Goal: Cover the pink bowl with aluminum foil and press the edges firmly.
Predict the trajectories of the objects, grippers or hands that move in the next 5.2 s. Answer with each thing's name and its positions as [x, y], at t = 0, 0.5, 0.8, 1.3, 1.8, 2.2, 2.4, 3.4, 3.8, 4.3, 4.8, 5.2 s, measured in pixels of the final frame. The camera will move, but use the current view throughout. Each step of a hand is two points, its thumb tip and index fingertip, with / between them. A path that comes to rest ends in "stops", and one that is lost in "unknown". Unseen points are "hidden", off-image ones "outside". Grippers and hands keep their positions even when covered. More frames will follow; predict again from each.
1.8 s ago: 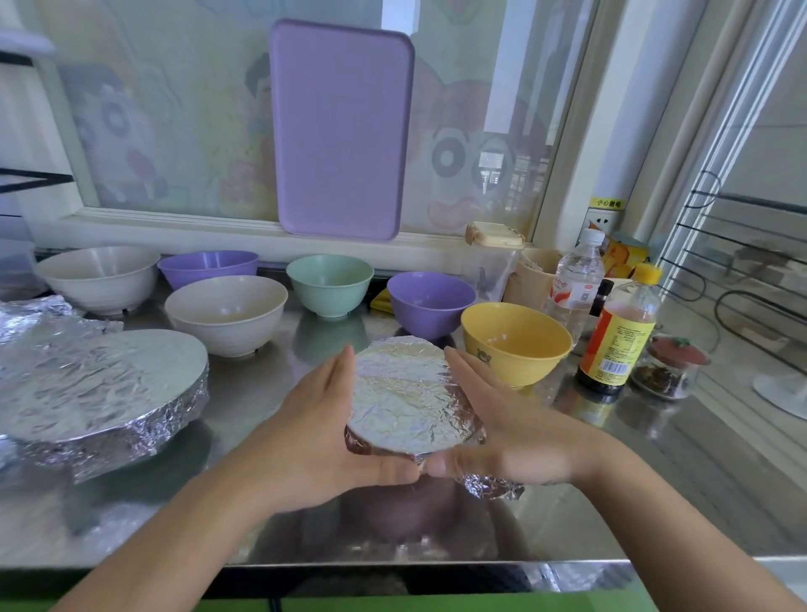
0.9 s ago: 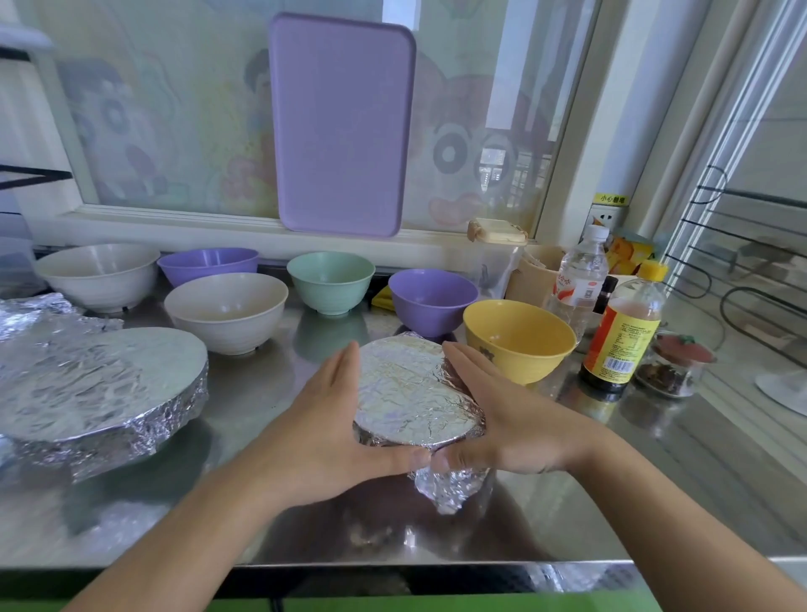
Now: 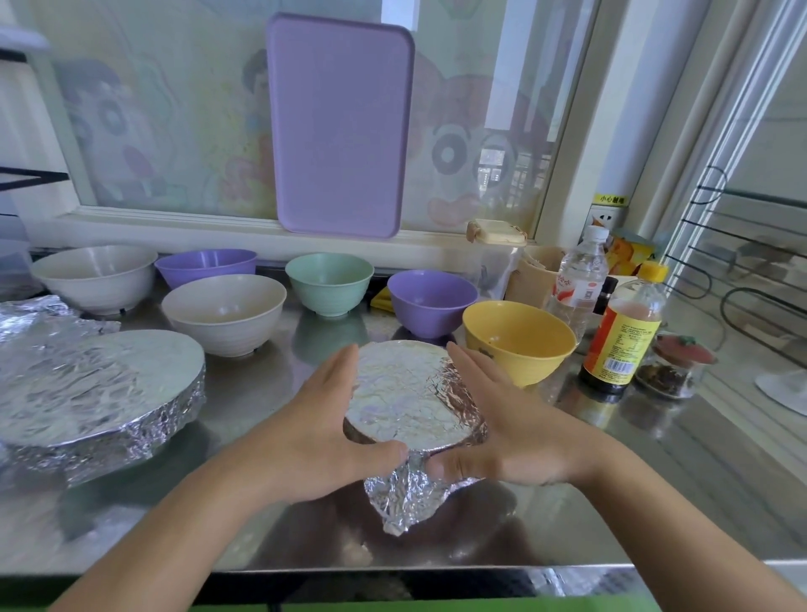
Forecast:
pink bowl covered with aluminum foil: [410, 404] [415, 404] [413, 406] [410, 407] [411, 406] [404, 406] [399, 404] [396, 399] stops
left hand: [396, 448]/[370, 366] [436, 459]/[359, 329] [431, 471]/[349, 332] [421, 473]/[350, 329] [433, 470]/[355, 329] [415, 471]/[346, 329] [437, 458]/[338, 325] [412, 460]/[329, 326] [375, 450]/[316, 332] [418, 457]/[314, 332] [404, 456]/[319, 330] [381, 457]/[315, 334]
right hand: [430, 470]/[442, 339] [434, 471]/[434, 342] [430, 482]/[453, 341] [420, 478]/[453, 338] [430, 372]/[428, 332] [419, 369]/[425, 325] [414, 377]/[422, 332] [425, 369]/[432, 329] [417, 402]/[429, 342] [406, 457]/[419, 343] [405, 354]/[408, 355] [410, 449]/[418, 342]

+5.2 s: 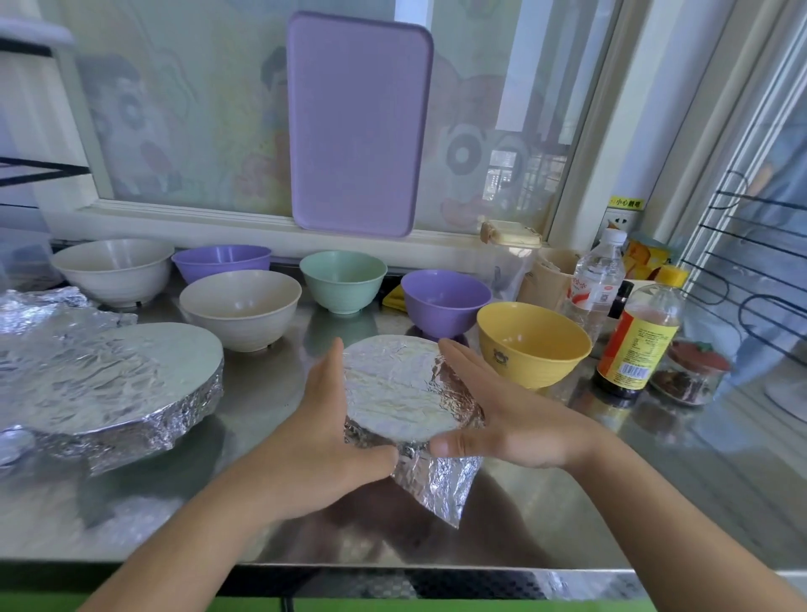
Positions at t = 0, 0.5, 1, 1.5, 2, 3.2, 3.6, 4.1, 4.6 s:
left hand: [398, 454]/[333, 330] [433, 457]/[334, 327] [434, 459]/[341, 321] [421, 472]/[335, 331] [434, 480]/[342, 325] [435, 459]/[340, 323] [437, 471]/[340, 321] [439, 475]/[342, 319] [403, 476]/[338, 325]
right hand: [428, 448]/[435, 341] [425, 459]/[438, 341] [413, 365]/[419, 351] [428, 451]/[446, 343] [428, 466]/[450, 337] [409, 380]/[422, 330] [422, 464]/[421, 340] [414, 469]/[421, 347] [426, 415]/[440, 330]

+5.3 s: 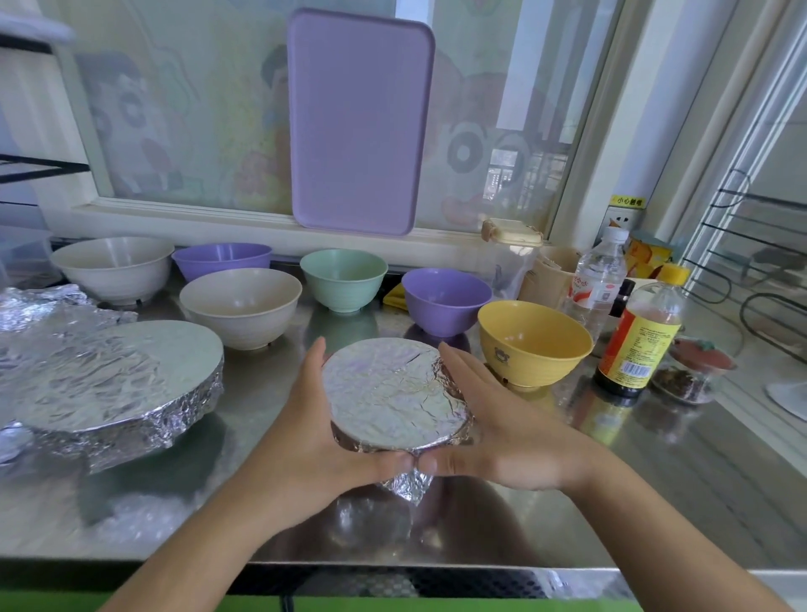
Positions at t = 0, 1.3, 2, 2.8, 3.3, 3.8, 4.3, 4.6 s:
left hand: [413, 471]/[322, 329] [441, 468]/[334, 327] [420, 459]/[332, 319] [409, 467]/[327, 321] [394, 484]/[335, 324] [405, 477]/[332, 325] stops
right hand: [420, 462]/[439, 342] [424, 411]/[440, 345] [417, 451]/[439, 334] [431, 339]/[419, 318] [411, 327]/[392, 324] [430, 396]/[429, 342] [433, 473]/[438, 360] [429, 482]/[441, 362]

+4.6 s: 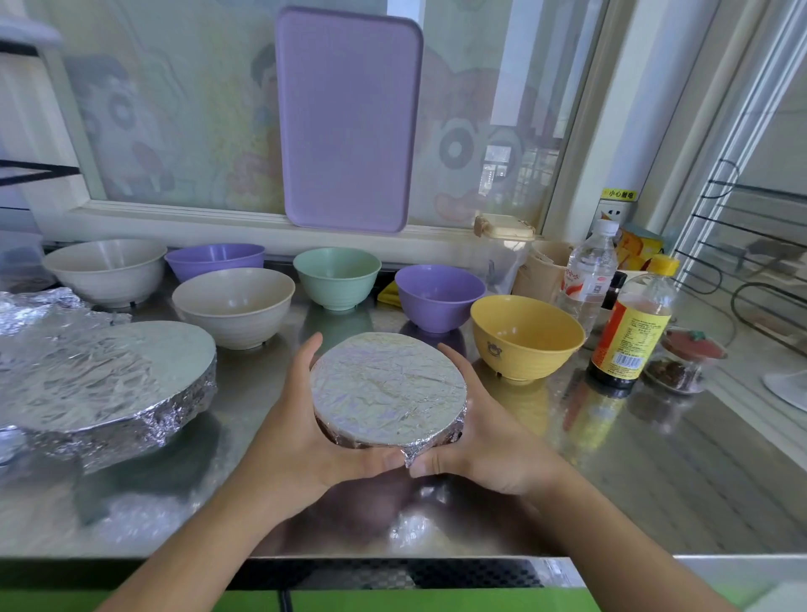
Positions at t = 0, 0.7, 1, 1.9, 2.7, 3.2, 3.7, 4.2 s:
left hand: [401, 467]/[325, 334] [424, 469]/[329, 343] [408, 481]/[320, 343] [368, 463]/[319, 329] [388, 482]/[335, 333] [398, 476]/[341, 330] [400, 488]/[349, 345] [398, 483]/[362, 359]
right hand: [422, 475]/[433, 356] [424, 453]/[446, 359] [430, 466]/[438, 374] [444, 445]/[459, 334] [449, 349]/[439, 320] [414, 331]/[398, 334] [442, 353]/[427, 339] [422, 483]/[432, 367]

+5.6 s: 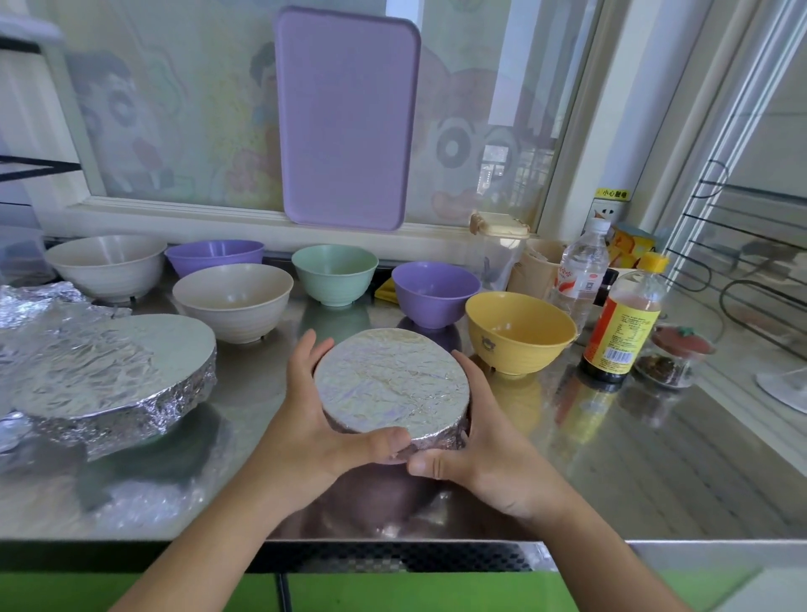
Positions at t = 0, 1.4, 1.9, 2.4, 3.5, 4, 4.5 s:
left hand: [402, 452]/[320, 326] [397, 428]/[316, 326] [391, 457]/[355, 355] [388, 459]/[350, 358] [383, 465]/[348, 360] [346, 324]/[344, 312] [340, 325]/[340, 315]
right hand: [417, 472]/[435, 372] [414, 452]/[438, 345] [424, 451]/[430, 352] [411, 452]/[419, 343] [420, 457]/[418, 361] [412, 313]/[390, 308] [414, 316]/[390, 329]

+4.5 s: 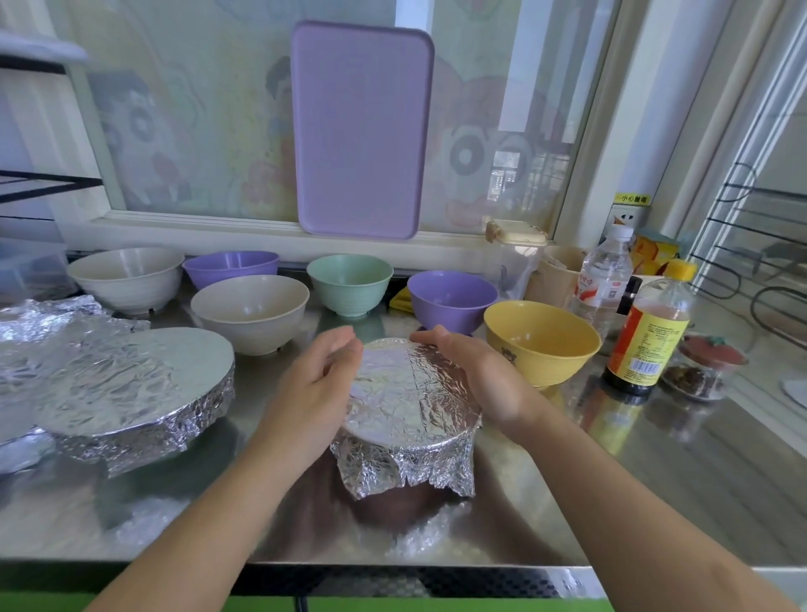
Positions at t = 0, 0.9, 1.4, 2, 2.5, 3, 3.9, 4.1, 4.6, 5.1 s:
pink bowl covered with aluminum foil: [407, 408] [408, 410] [410, 415] [413, 416] [412, 415] [411, 415] [404, 412] [394, 409] stops
left hand: [360, 339]/[359, 328] [391, 334]/[385, 361] [470, 418]/[400, 332] [468, 419]/[404, 341] [468, 418]/[402, 339] [469, 418]/[404, 342] [419, 415]/[336, 336] [435, 472]/[337, 343] [376, 474]/[334, 430] [351, 462]/[345, 468]
right hand: [434, 329]/[409, 341] [452, 343]/[421, 357] [486, 443]/[493, 429] [453, 458]/[491, 488] [442, 512]/[464, 523] [463, 460]/[487, 352] [454, 363]/[443, 337] [408, 367]/[411, 323] [384, 382]/[399, 331] [385, 386]/[402, 337]

